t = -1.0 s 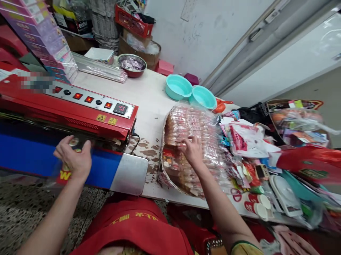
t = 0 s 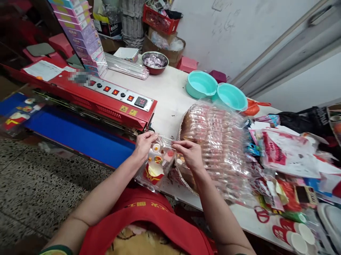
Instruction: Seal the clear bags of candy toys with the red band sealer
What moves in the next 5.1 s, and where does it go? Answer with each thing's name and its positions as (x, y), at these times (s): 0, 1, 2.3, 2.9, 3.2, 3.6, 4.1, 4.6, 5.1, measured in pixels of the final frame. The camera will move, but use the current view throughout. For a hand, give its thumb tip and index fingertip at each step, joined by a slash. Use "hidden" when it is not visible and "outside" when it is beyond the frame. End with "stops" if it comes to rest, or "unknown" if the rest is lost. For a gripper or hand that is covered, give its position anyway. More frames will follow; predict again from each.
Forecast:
clear bag of candy toys: (158, 164) (125, 153) (41, 118) (41, 118) hidden hidden hidden hidden hidden
clear bag of candy toys: hidden hidden (160, 161) (128, 157) (111, 149) (73, 134) (73, 134) (73, 134) hidden
clear bag of candy toys: hidden hidden hidden hidden hidden hidden (165, 154) (151, 163) (147, 164)
left hand: (160, 135)/(158, 137) (130, 136)/(126, 134) (160, 133)/(158, 136) (133, 138)/(127, 136) (110, 131)/(101, 128) (134, 145)/(133, 140) (164, 132)/(160, 119) (147, 144)/(146, 146) (152, 161)/(147, 147)
right hand: (173, 145)/(174, 143) (146, 133)/(151, 134) (170, 143)/(171, 141) (143, 133)/(147, 134) (182, 133)/(189, 127) (200, 131)/(203, 132) (179, 138)/(180, 140) (166, 149)/(169, 149) (160, 143)/(162, 143)

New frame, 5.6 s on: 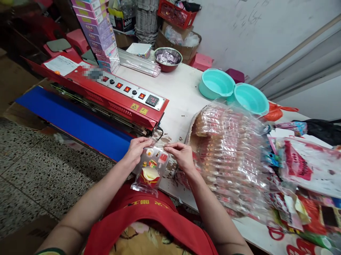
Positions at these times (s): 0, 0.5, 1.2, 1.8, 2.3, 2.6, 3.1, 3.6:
clear bag of candy toys: (151, 169) (140, 159) (93, 130) (93, 130) (93, 130) hidden hidden hidden
clear bag of candy toys: hidden hidden (210, 127) (214, 152) (157, 162) (151, 165) (151, 165) (147, 166)
left hand: (155, 140)/(153, 141) (145, 139)/(141, 137) (135, 140)/(132, 137) (206, 136)/(205, 124) (163, 154)/(160, 147) (160, 154)/(154, 148) (160, 156)/(154, 142) (156, 152)/(149, 144)
right hand: (164, 148)/(166, 147) (153, 135)/(158, 135) (217, 132)/(218, 134) (231, 137)/(228, 138) (176, 149)/(175, 151) (170, 152)/(170, 155) (169, 152)/(169, 154) (164, 152)/(165, 153)

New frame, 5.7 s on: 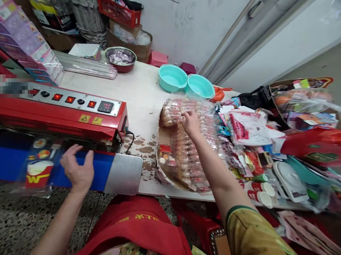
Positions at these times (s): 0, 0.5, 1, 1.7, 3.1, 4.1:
clear bag of candy toys: (173, 118) (177, 122) (140, 153) (105, 174) (98, 179) (27, 167)
left hand: (92, 152)/(81, 147) (116, 158)/(115, 155) (149, 150)/(149, 139) (117, 174)/(119, 164) (111, 146)/(109, 148) (169, 173)/(171, 157)
right hand: (182, 121)/(181, 117) (190, 110)/(193, 113) (171, 125)/(172, 129) (136, 156)/(139, 154) (122, 149)/(128, 145) (164, 195)/(163, 194)

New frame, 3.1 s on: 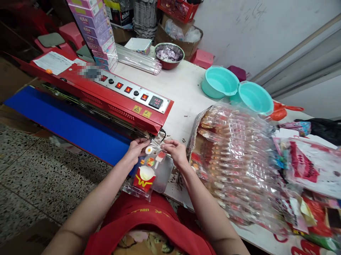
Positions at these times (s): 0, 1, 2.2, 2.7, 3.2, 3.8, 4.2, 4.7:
clear bag of candy toys: (147, 170) (98, 140) hidden hidden hidden hidden hidden hidden
clear bag of candy toys: (198, 165) (204, 167) hidden hidden (217, 134) (211, 138) (229, 142) (219, 183)
left hand: (152, 140)/(147, 140) (203, 186)/(210, 170) (231, 117)/(241, 96) (224, 120)/(223, 110) (223, 124)/(220, 123) (207, 133)/(205, 129) (221, 128)/(220, 129) (208, 162)/(199, 143)
right hand: (161, 145)/(165, 143) (196, 208)/(194, 206) unknown

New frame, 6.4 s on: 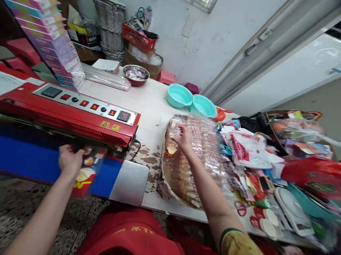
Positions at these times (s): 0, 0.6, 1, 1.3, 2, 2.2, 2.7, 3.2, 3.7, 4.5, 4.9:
clear bag of candy toys: (173, 140) (178, 142) (150, 174) (135, 187) (112, 182) (101, 176) (49, 160) (49, 160) (49, 160) hidden hidden
clear bag of candy toys: hidden hidden (170, 138) (170, 138) (170, 138) (170, 138) (173, 138) (169, 157) (113, 181) (113, 185) (116, 182)
right hand: (169, 139)/(173, 129) (191, 139)/(190, 138) (167, 151)/(168, 150) (148, 162)/(150, 160) (126, 151)/(132, 150) (142, 143)/(146, 140) (178, 135)/(179, 134) (197, 144)/(197, 144) (140, 168)/(139, 164) (139, 173)/(141, 174) (144, 170)/(148, 171)

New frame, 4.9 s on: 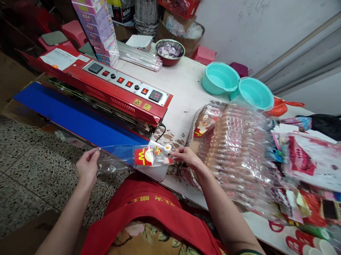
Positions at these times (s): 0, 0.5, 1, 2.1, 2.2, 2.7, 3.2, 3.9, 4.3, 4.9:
clear bag of candy toys: (147, 156) (146, 155) (147, 154) (152, 155) (151, 156) (154, 156) (155, 162) (153, 162) (142, 152) (103, 129)
left hand: (101, 150)/(97, 148) (150, 164)/(150, 146) (150, 161)/(151, 146) (149, 157)/(148, 156) (148, 156)/(148, 157) (160, 152)/(159, 151) (169, 144)/(167, 142) (156, 136)/(153, 135) (144, 133)/(139, 131) (132, 130)/(122, 122)
right hand: (170, 153)/(173, 155) (159, 149)/(170, 138) (160, 150)/(170, 140) (159, 152)/(170, 141) (159, 152)/(169, 141) (163, 154)/(169, 143) (168, 149)/(167, 151) (164, 143)/(167, 142) (157, 130)/(161, 130) (195, 126)/(218, 125)

